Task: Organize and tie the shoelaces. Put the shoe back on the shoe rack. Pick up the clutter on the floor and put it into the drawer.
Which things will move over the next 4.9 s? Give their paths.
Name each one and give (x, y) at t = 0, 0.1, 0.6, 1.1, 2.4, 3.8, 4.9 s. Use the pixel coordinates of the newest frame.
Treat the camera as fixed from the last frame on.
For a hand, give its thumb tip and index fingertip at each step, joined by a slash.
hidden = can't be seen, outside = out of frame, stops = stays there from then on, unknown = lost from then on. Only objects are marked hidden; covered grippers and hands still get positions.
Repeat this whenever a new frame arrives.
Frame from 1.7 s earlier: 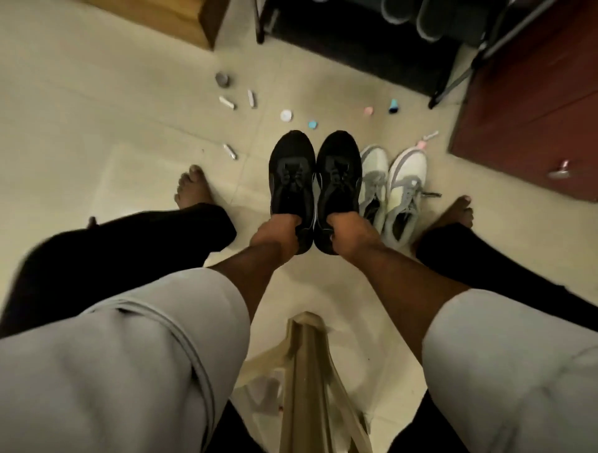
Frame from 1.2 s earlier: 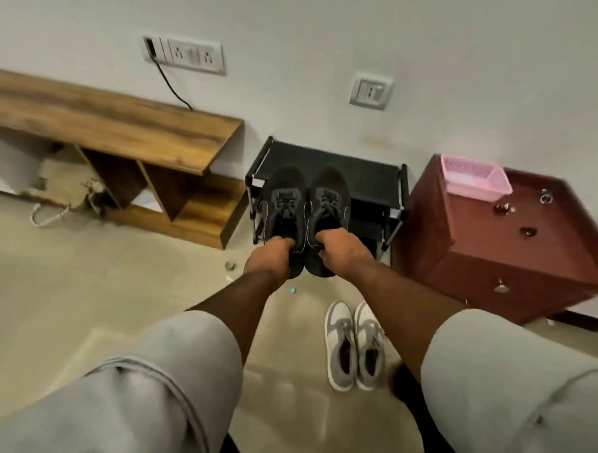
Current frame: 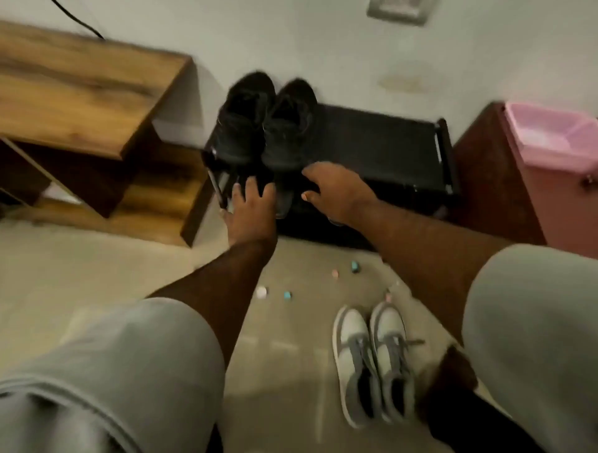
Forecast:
white and grey sneaker (left of pair): (357, 366) (357, 366) (357, 359) (352, 358) (350, 145) (343, 149) (343, 149)
white and grey sneaker (right of pair): (393, 362) (393, 362) (393, 358) (392, 359) (409, 147) hidden (402, 146)
white printed battery: (207, 341) (207, 341) (207, 341) (207, 341) hidden hidden (425, 297)
white round cap with red print: (262, 291) (262, 291) (262, 291) (262, 291) (262, 291) (262, 291) (468, 299)
left hand: (265, 217)/(269, 180) (287, 287)/(300, 256) (373, 431)/(370, 409) (368, 425)/(363, 404) (367, 171)/(366, 165) (216, 352)/(213, 335) (435, 311)/(426, 286)
right hand: (304, 191)/(304, 168) (330, 248)/(330, 229) (396, 418)/(393, 401) (408, 419)/(403, 424) (428, 177)/(418, 174) (250, 309)/(246, 301) (466, 303)/(468, 298)

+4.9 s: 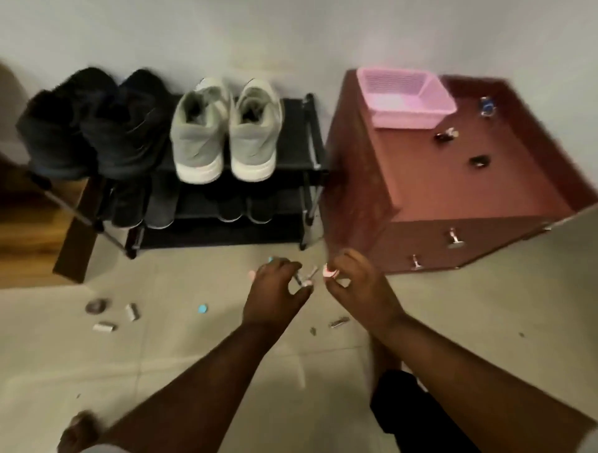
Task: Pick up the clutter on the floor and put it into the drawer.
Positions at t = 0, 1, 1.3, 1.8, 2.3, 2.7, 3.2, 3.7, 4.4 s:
white printed battery: (298, 278) (404, 185) stops
white round cap with red print: (330, 272) (429, 188) stops
white battery with gold tip: (105, 327) (105, 327) (105, 327) (105, 327) (148, 322) (191, 316) (415, 205) (420, 153) (414, 153)
white battery: (132, 312) (132, 312) (132, 312) (132, 312) (137, 313) (223, 315) (449, 213) (441, 163) (439, 164)
left hand: (310, 289)/(301, 267) (420, 200)/(418, 169) (269, 277)/(275, 276) (104, 341)/(97, 331) (114, 333)/(110, 327) (196, 324)/(194, 310) (424, 215)/(419, 191) (425, 154)/(419, 138) (350, 188)/(348, 168)
right hand: (329, 276)/(328, 271) (431, 217)/(430, 211) (319, 291)/(316, 288) (140, 320)/(135, 316) (139, 317)/(138, 315) (217, 319)/(212, 305) (448, 225)/(445, 200) (436, 169)/(441, 149) (383, 211)/(381, 189)

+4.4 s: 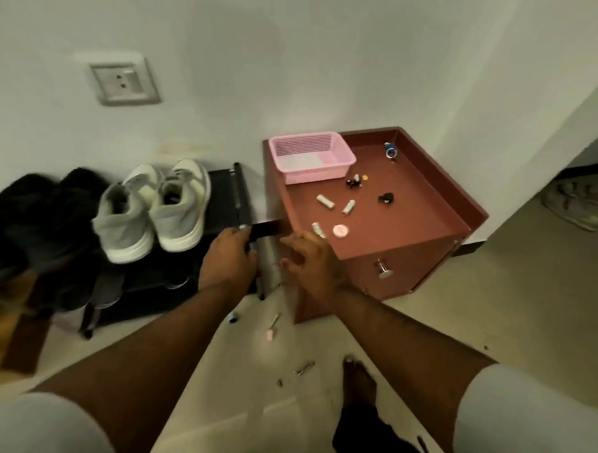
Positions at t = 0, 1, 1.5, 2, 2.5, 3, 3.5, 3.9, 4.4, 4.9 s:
small tape roll: hidden hidden hidden (190, 355) (229, 309) (267, 263) (306, 217) stops
blue round cap: hidden hidden hidden (229, 347) (357, 244) (361, 230) stops
orange and silver nail clipper: (305, 368) (305, 368) (305, 368) (305, 368) (305, 368) (305, 368) (305, 368) (305, 368) (305, 376) (383, 253)
left hand: (251, 249)/(251, 230) (58, 404)/(54, 381) (115, 420)/(118, 409) (191, 357)/(192, 345) (313, 239)/(316, 227) (308, 210)/(316, 202) (282, 341)/(278, 312) (279, 389)/(276, 375) (280, 377)/(279, 374) (366, 264)/(367, 259)
right hand: (285, 263)/(282, 243) (149, 386)/(143, 381) (170, 406)/(168, 404) (230, 351)/(221, 348) (357, 247)/(349, 237) (359, 232)/(355, 219) (312, 345)/(306, 336) (308, 373)/(299, 365) (305, 374)/(305, 372) (384, 258)/(376, 253)

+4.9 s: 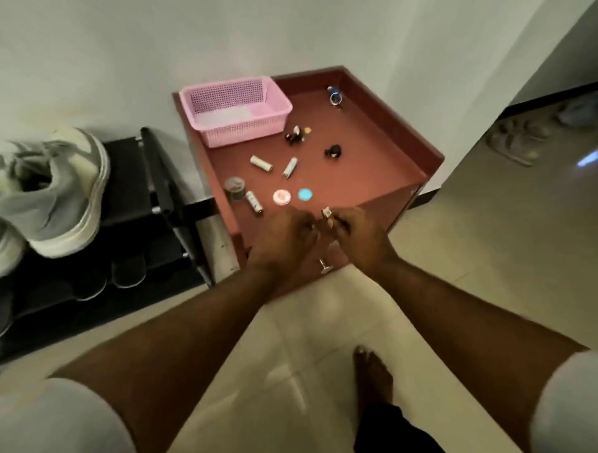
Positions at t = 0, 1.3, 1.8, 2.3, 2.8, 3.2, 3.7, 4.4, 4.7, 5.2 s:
orange and silver nail clipper: (332, 217) (340, 173) stops
teal toy stamp: (179, 314) (179, 314) (188, 325) (198, 339) (294, 214) (319, 151) (312, 148) stops
pink toy stamp: (227, 325) (227, 325) (226, 330) (234, 333) (337, 240) (361, 155) (354, 152) stops
pink round cap: (158, 337) (158, 337) (158, 337) (158, 337) (158, 337) (158, 337) (158, 337) (158, 337) (159, 335) (199, 346)
white battery with black lettering: (230, 308) (230, 308) (230, 308) (230, 308) (230, 308) (230, 308) (230, 308) (230, 308) (229, 311) (238, 330)
left hand: (312, 234)/(314, 227) (193, 356)/(194, 342) (187, 319)/(182, 302) (199, 339)/(199, 328) (300, 221)/(303, 195) (319, 147)/(321, 131) (300, 168)/(301, 146) (151, 358)/(148, 346) (166, 339)/(159, 325) (201, 351)/(200, 343)
right hand: (334, 222)/(325, 218) (223, 327)/(214, 316) (226, 334)/(219, 320) (233, 341)/(230, 326) (338, 254)/(336, 235) (361, 153)/(359, 139) (345, 183)/(342, 163) (224, 322)/(220, 316) (227, 323)/(226, 306) (235, 347)/(232, 323)

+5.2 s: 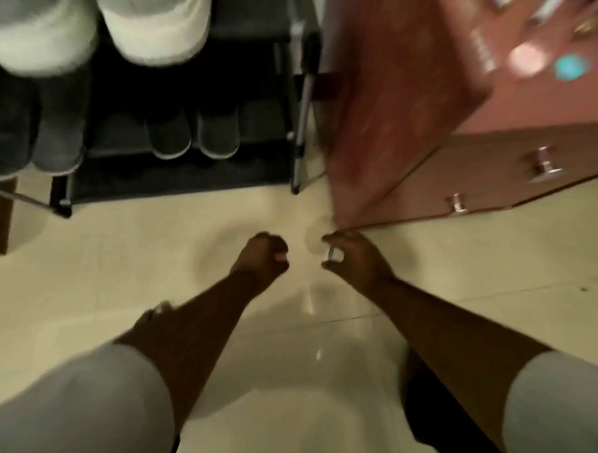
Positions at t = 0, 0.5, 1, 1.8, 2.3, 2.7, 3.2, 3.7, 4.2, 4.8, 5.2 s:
white printed battery: (483, 51) (483, 51) (483, 51) (483, 51) (483, 51) (483, 51) (483, 51) (483, 51) (558, 74) (489, 253) (563, 204)
white round cap with red print: (528, 59) (528, 59) (528, 59) (528, 59) (528, 59) (528, 59) (528, 59) (528, 59) (569, 75) (519, 244) (524, 241)
pink round cap: (281, 256) hidden hidden (508, 27) stops
white battery with black lettering: (331, 253) outside outside outside stops
red-brown cabinet drawer: (542, 154) (542, 154) (542, 154) (541, 144) (575, 199) (576, 225) outside (590, 232) stops
left hand: (283, 262)/(282, 253) outside (532, 25)/(505, 8) (550, 110)/(527, 110) (544, 118)/(532, 108) (539, 119)/(521, 117) (542, 125)/(521, 129) (560, 37)/(515, 25) (561, 72)/(547, 114) (471, 244)/(458, 244) (585, 51)/(552, 52)
right hand: (325, 271)/(325, 243) outside outside (559, 171)/(547, 165) outside/(592, 250) outside outside outside (578, 81)/(569, 73) (532, 245)/(499, 229) outside

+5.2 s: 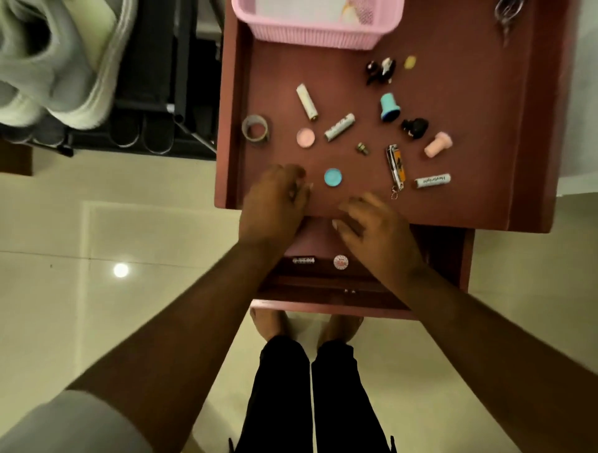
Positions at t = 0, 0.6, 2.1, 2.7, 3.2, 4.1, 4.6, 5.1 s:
white battery with gold tip: (307, 102) (307, 102) (307, 102) (307, 102) (307, 102) (329, 255) (342, 240) (353, 233)
small tape roll: (255, 128) (255, 128) (255, 128) (255, 128) (255, 128) (274, 196) (281, 222) (296, 234)
blue round cap: (333, 177) (351, 216) (407, 265) stops
orange and silver nail clipper: (395, 167) (395, 167) (403, 185) (327, 240) (316, 245) stops
pink round cap: (306, 137) (322, 188) (367, 265) stops
white battery with black lettering: (432, 180) (432, 180) (426, 208) (365, 249) stops
left hand: (307, 184)/(303, 174) (327, 187)/(315, 184) (402, 193)/(384, 211) (323, 243)/(324, 231) (294, 170)/(288, 153) (286, 266)/(291, 249) (285, 244)/(287, 238) (336, 133)/(334, 114)
right hand: (338, 220)/(340, 206) (349, 225)/(354, 216) (437, 210)/(434, 208) (370, 252)/(363, 241) (343, 189)/(345, 190) (325, 274)/(328, 243) (345, 245)/(340, 222) (426, 170)/(442, 152)

